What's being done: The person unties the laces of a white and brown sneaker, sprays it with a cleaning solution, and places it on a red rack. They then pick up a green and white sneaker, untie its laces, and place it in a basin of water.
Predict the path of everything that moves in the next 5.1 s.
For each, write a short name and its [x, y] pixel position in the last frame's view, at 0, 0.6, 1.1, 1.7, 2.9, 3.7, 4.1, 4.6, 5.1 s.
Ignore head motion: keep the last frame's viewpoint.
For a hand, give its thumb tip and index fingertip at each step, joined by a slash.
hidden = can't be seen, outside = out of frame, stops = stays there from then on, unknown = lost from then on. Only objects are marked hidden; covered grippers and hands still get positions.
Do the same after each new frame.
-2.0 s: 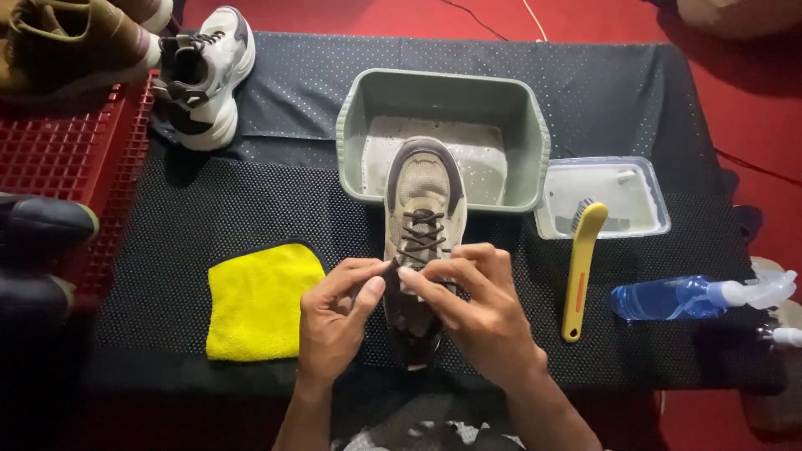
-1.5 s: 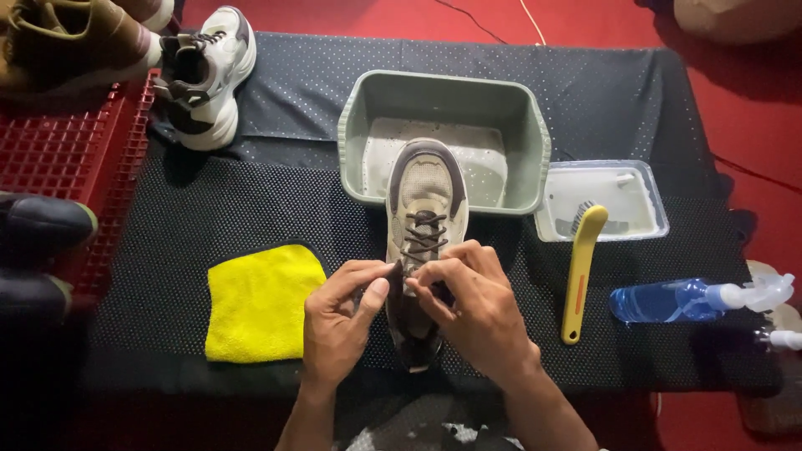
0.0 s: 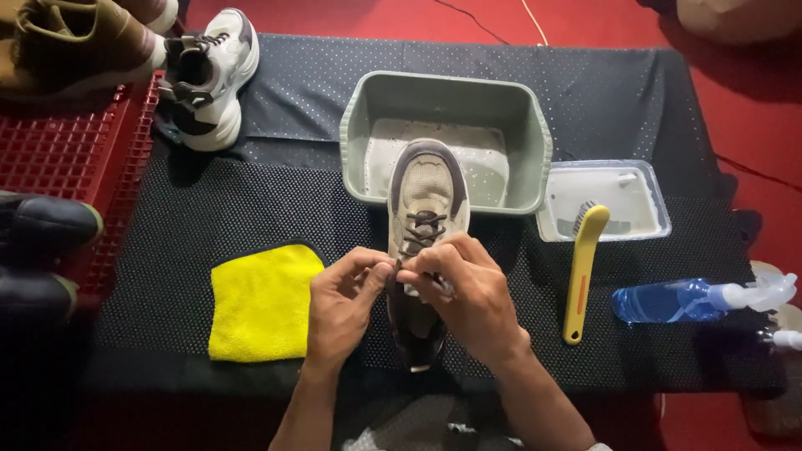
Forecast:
left hand: [390, 267]/[400, 263] [399, 270]/[400, 261] [347, 243]/[360, 246] [165, 252]/[174, 253] [351, 271]/[344, 247] [389, 285]/[395, 274] [390, 288]/[396, 275] [392, 291]/[396, 277] [387, 283]/[392, 261]
right hand: [406, 272]/[416, 274] [418, 286]/[451, 259] [461, 297]/[480, 260] [446, 306]/[469, 270] [662, 347]/[651, 335] [409, 279]/[411, 274] [407, 277]/[417, 274] [402, 286]/[417, 286] [408, 287]/[404, 276]

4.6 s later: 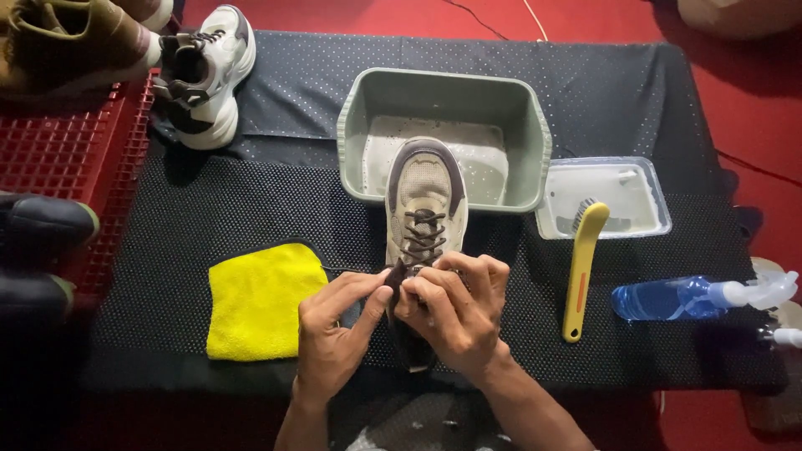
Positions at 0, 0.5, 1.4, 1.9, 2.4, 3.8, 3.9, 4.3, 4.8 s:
left hand: [388, 291]/[392, 277] [383, 283]/[388, 261] [217, 260]/[219, 272] [363, 268]/[362, 264] [212, 227]/[212, 217] [445, 284]/[442, 272] [446, 286]/[444, 270] [436, 287]/[436, 267] [409, 276]/[391, 244]
right hand: [397, 287]/[413, 286] [404, 287]/[400, 277] [427, 283]/[453, 250] [426, 282]/[449, 251] [430, 288]/[456, 270] [449, 292]/[449, 279] [447, 296]/[449, 277] [459, 275]/[453, 275] [677, 289]/[663, 290]

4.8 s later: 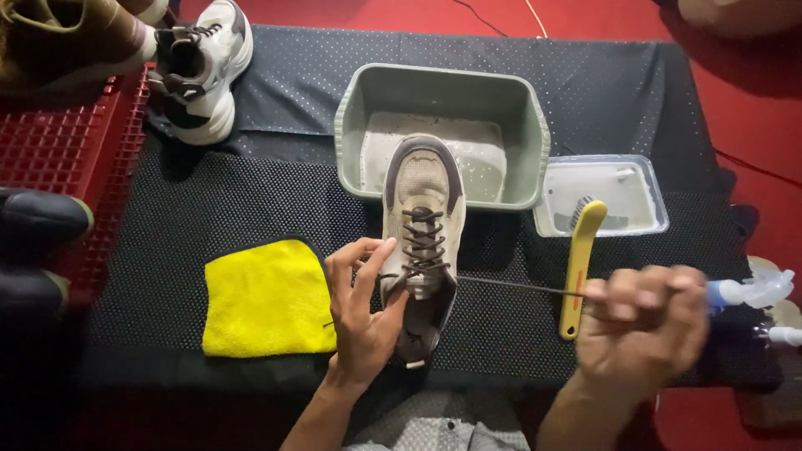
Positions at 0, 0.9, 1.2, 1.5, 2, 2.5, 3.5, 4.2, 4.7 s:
white and brown sneaker: [422, 247] [424, 248] [426, 243] [424, 241] [424, 243] [428, 245] [427, 228] stops
left hand: [409, 274]/[391, 242] [409, 272]/[407, 269] [411, 273]/[422, 259] [413, 278]/[425, 276] [418, 304]/[377, 237] [398, 301]/[388, 244] [382, 266]/[397, 249] [412, 259]/[384, 233] [383, 295]/[351, 253]
right hand: [678, 290]/[664, 290] [435, 286]/[453, 259] [429, 296]/[439, 247] [435, 283]/[428, 266] [437, 304]/[468, 243] [434, 308]/[467, 242] [447, 280]/[471, 225] [460, 308]/[460, 285] outside/[795, 369]

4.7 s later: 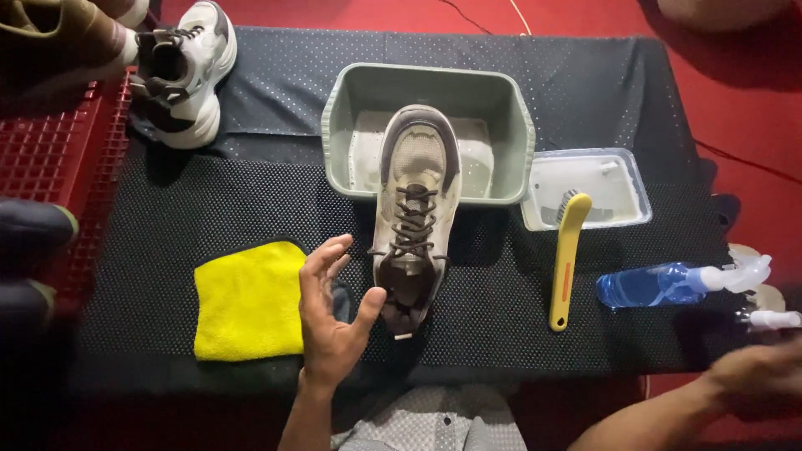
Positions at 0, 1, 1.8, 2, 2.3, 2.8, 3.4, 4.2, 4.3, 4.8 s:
small purple spray bottle: [724, 323] [459, 361] [451, 380] [468, 341] [481, 341] [498, 337] [463, 318] [526, 212] [520, 242] [544, 207]
left hand: [377, 288]/[343, 248] [436, 383]/[449, 324] [114, 352]/[154, 354] [296, 268]/[283, 250] [353, 284]/[369, 262] [369, 289]/[370, 268] [374, 286]/[374, 266] [385, 285]/[372, 230] [370, 287]/[372, 229] [373, 204]/[406, 214]
right hand: outside/[777, 347] [441, 356]/[484, 338] [423, 390]/[414, 313] [448, 352]/[450, 271] [488, 322]/[466, 256] [490, 331]/[492, 267] [456, 304]/[452, 292] [507, 210]/[517, 176] [503, 239]/[509, 212] [520, 210]/[540, 169]

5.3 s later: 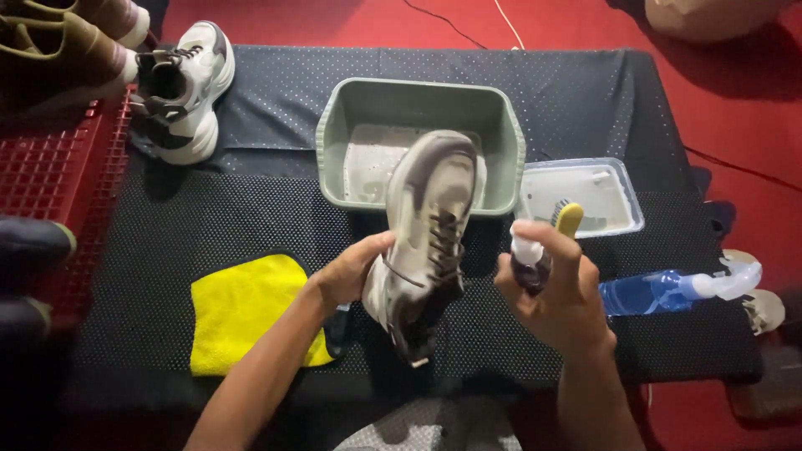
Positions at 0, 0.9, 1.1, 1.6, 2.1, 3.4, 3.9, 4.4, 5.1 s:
white and brown sneaker: [424, 244] [414, 260] [404, 239] [360, 174] [324, 194] [376, 216] [380, 230] [380, 227] [381, 223]
small purple spray bottle: [530, 263] [548, 219] [474, 306] [474, 300] [517, 260] [432, 269] [505, 220] [483, 270] [457, 291]
left hand: [398, 226]/[419, 238] [384, 283]/[377, 228] [380, 268]/[360, 212] [340, 215]/[304, 176] [298, 217]/[289, 201] [352, 229]/[345, 203] [348, 229]/[362, 203] [335, 221]/[354, 200] [344, 224]/[368, 196]
right hand: [498, 263]/[514, 233] [518, 213]/[542, 184] [458, 299]/[439, 296] [461, 301]/[440, 294] [484, 250]/[497, 240] [419, 266]/[419, 200] [453, 218]/[520, 145] [454, 264]/[435, 270] [435, 296]/[409, 290]

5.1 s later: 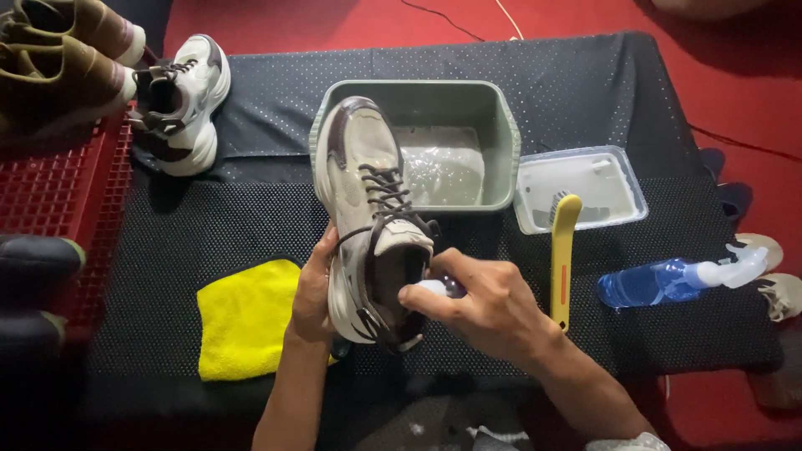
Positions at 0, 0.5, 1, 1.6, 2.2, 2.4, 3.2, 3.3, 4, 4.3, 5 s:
white and brown sneaker: [371, 223] [315, 204] [325, 225] [341, 248] [339, 257] [344, 266] [360, 251] [360, 250] [393, 236] [379, 222] [287, 203]
small purple spray bottle: [446, 288] [454, 305] [465, 306] [460, 246] [478, 259] [502, 237] [486, 233] [498, 217] [470, 220] [458, 222] [492, 294]
left hand: [335, 226]/[359, 197] [285, 229]/[303, 196] [312, 230]/[376, 224] [316, 245]/[358, 234] [311, 238]/[348, 220] [319, 235]/[363, 210] [314, 248]/[345, 216] [314, 252]/[347, 214] [356, 264]/[342, 215] [358, 261]/[335, 210] [305, 249]/[269, 220]
right hand: [426, 294]/[398, 289] [440, 301]/[433, 280] [435, 300]/[444, 283] [444, 240]/[443, 212] [461, 258]/[444, 222] [473, 239]/[474, 205] [455, 228]/[459, 214] [466, 203]/[481, 184] [453, 209]/[450, 195] [451, 220]/[426, 216] [464, 286]/[469, 274]

